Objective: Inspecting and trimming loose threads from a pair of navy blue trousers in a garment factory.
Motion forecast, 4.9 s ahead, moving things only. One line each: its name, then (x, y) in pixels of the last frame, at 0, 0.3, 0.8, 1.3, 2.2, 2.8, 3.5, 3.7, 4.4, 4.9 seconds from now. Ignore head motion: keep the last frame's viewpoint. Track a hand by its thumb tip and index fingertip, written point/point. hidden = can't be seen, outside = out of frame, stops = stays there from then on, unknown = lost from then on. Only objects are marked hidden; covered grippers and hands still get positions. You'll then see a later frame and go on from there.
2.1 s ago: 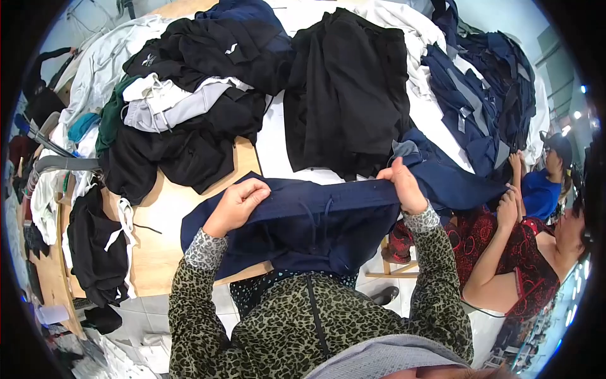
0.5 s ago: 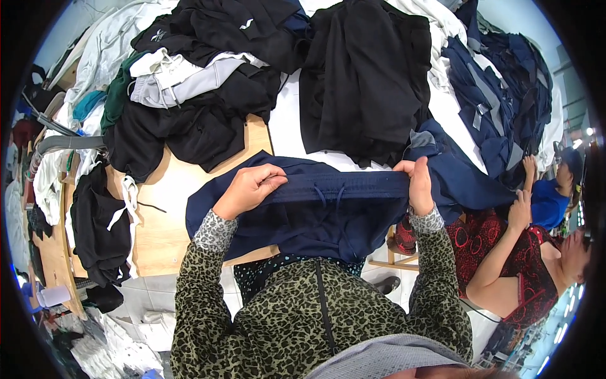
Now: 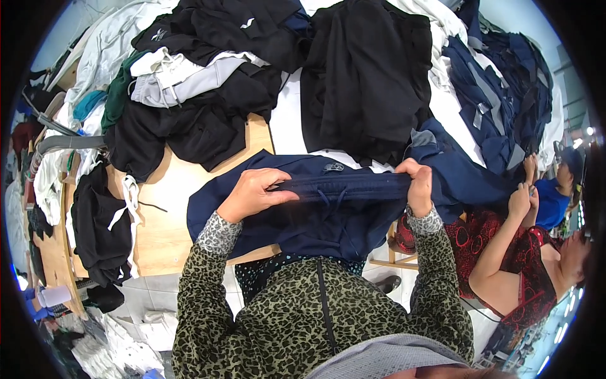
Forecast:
navy blue drawstring trousers: (305, 210) (305, 208) (276, 188) (302, 211) (303, 210) (296, 212) (302, 211) (307, 211) (295, 229) (278, 204)
small red thread snips: hidden hidden (316, 184) hidden hidden hidden hidden hidden hidden (327, 231)
left hand: (294, 199)/(288, 179) (300, 184)/(295, 177) (336, 189)/(334, 197) (240, 160)/(238, 165) (250, 165)/(244, 165) (291, 184)/(285, 183) (294, 220)/(301, 196) (300, 220)/(306, 197) (311, 222)/(316, 207) (328, 219)/(336, 215)
right hand: (424, 165)/(396, 175) (405, 139)/(372, 175) (348, 186)/(348, 201) (388, 215)/(400, 207) (417, 152)/(398, 180) (361, 174)/(369, 178) (348, 219)/(349, 192) (351, 227)/(352, 202) (345, 226)/(345, 216) (357, 230)/(358, 208)

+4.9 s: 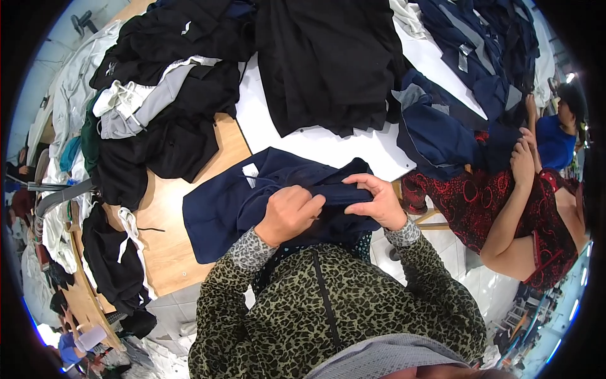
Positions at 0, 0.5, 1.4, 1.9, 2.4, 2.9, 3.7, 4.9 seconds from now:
navy blue drawstring trousers: (258, 201) (262, 196) (264, 197) (263, 198) (263, 198) (262, 196) (267, 196) (296, 208)
small red thread snips: (315, 218) (309, 228) (326, 230) (316, 205) (325, 190) (332, 177) hidden (337, 180)
left hand: (315, 204)/(320, 199) (316, 209)/(321, 208) (330, 215)/(335, 206) (331, 205)/(329, 195) (344, 191)/(344, 187) (347, 181)/(347, 189) (342, 178)/(339, 178) (332, 192)/(335, 174)
right hand: (346, 211)/(344, 186) (348, 213)/(348, 194) (346, 207)/(343, 195) (343, 206)/(346, 196) (346, 205)/(348, 193) (352, 202)/(350, 189) (345, 185)/(348, 181) (358, 187)/(359, 186)

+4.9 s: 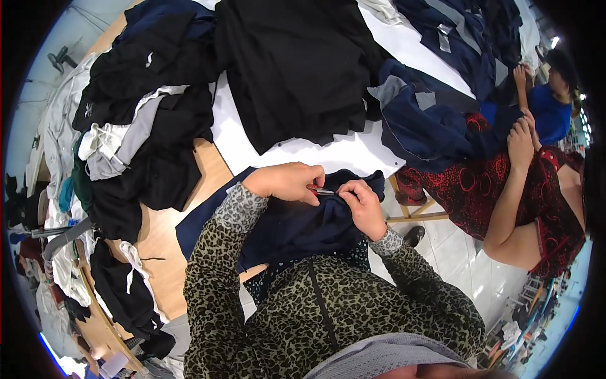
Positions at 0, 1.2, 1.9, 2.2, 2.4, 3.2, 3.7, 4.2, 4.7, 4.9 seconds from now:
navy blue drawstring trousers: (282, 224) (292, 222) (281, 193) (262, 203) (255, 209) (261, 213) (262, 210) (258, 212) stops
small red thread snips: (319, 190) (321, 200) (323, 216) (305, 235) (302, 229) (341, 199) (327, 207) (313, 203) (329, 202) (329, 190)
left hand: (315, 204)/(317, 185) (312, 211)/(317, 195) (315, 216)/(320, 205) (303, 219)/(307, 211) (300, 217)/(303, 208) (348, 209)/(349, 187) (338, 206)/(339, 191) (333, 211)/(332, 194) (342, 202)/(338, 200) (343, 198)/(342, 201)
right hand: (342, 194)/(343, 193) (336, 201)/(337, 199) (345, 213)/(348, 196) (358, 204)/(367, 206) (357, 203)/(366, 205) (365, 202)/(373, 200) (351, 209)/(348, 184) (346, 214)/(350, 203) (340, 212)/(343, 205) (341, 216)/(344, 206)

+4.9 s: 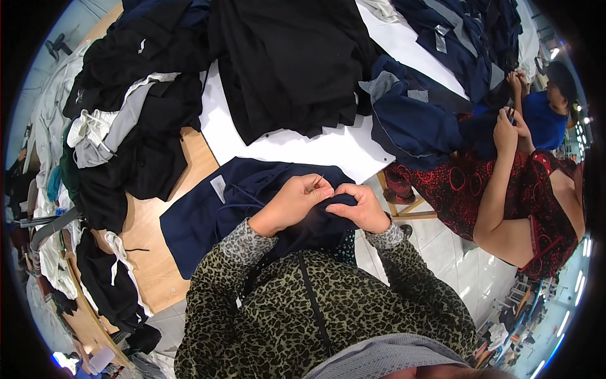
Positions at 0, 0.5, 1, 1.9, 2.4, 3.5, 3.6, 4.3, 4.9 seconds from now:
navy blue drawstring trousers: (242, 204) (241, 203) (246, 204) (255, 195) (267, 202) stops
small red thread snips: (317, 183) (308, 179) (332, 187) (335, 199) (334, 218) (337, 202) (337, 202) (339, 205) (321, 228)
left hand: (331, 191)/(330, 195) (327, 184)/(327, 193) (338, 184)/(332, 182) (335, 209)/(331, 192) (332, 225)/(335, 213) (339, 208)/(334, 194) (340, 209)/(335, 194) (340, 212)/(338, 196) (316, 219)/(322, 210)
right hand: (329, 210)/(332, 201) (329, 206)/(329, 190) (337, 190)/(337, 180) (349, 194)/(352, 192) (352, 199)/(354, 198) (354, 196)/(354, 196) (354, 196)/(353, 196) (354, 195)/(353, 195) (356, 215)/(359, 198)

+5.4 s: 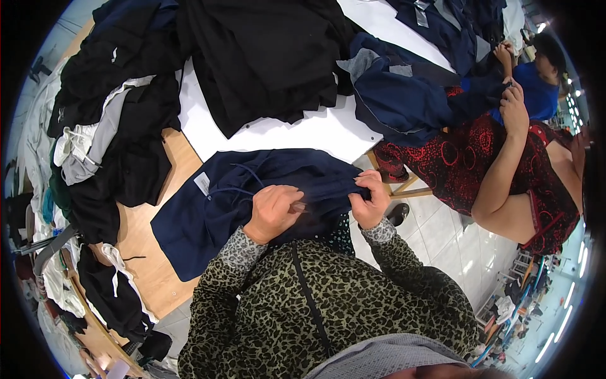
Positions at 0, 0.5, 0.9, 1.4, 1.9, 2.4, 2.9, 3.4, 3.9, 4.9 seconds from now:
small red thread snips: (297, 208) (309, 202) (318, 198) (329, 184) (319, 183) (317, 183) (334, 184) (325, 210) (320, 209) (331, 184)
left hand: (296, 200)/(298, 194) (310, 198)/(310, 190) (325, 202)/(325, 186) (338, 191)/(337, 172) (336, 193)/(338, 178) (331, 189)/(332, 179) (336, 192)/(336, 180) (327, 197)/(335, 186) (321, 196)/(332, 184) (334, 199)/(327, 173)
right hand: (351, 190)/(358, 182) (349, 187)/(352, 174) (344, 190)/(346, 186) (344, 189)/(349, 173) (340, 192)/(338, 179) (341, 194)/(343, 183) (343, 192)/(345, 180) (341, 194)/(339, 180) (339, 191)/(338, 183) (338, 182)/(339, 174)

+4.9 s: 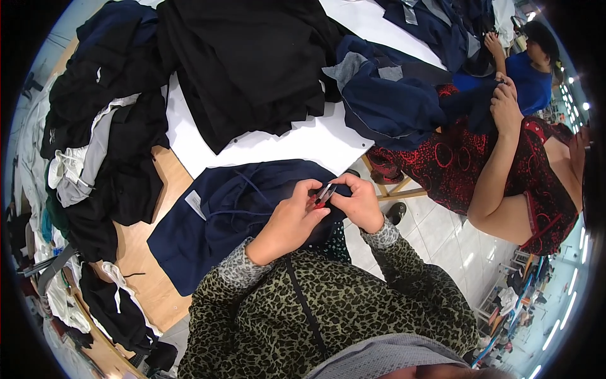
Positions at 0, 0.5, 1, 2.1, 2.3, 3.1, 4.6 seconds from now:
navy blue drawstring trousers: (241, 208) (241, 209) (241, 206) (293, 214) (291, 214) (245, 210) (224, 210)
small red thread snips: (322, 196) (324, 197) (324, 195) (270, 218) (258, 211) hidden hidden
left hand: (325, 211)/(317, 186) (327, 209)/(318, 189) (323, 210)/(316, 183) (290, 241)/(284, 217) (281, 232)/(275, 211) (334, 216)/(334, 193) (322, 220)/(325, 195)
right hand: (329, 193)/(330, 184) (329, 197)/(332, 186) (334, 198)/(334, 185) (345, 237)/(350, 227) (344, 234)/(343, 224) (349, 175)/(334, 175) (346, 180)/(334, 177)

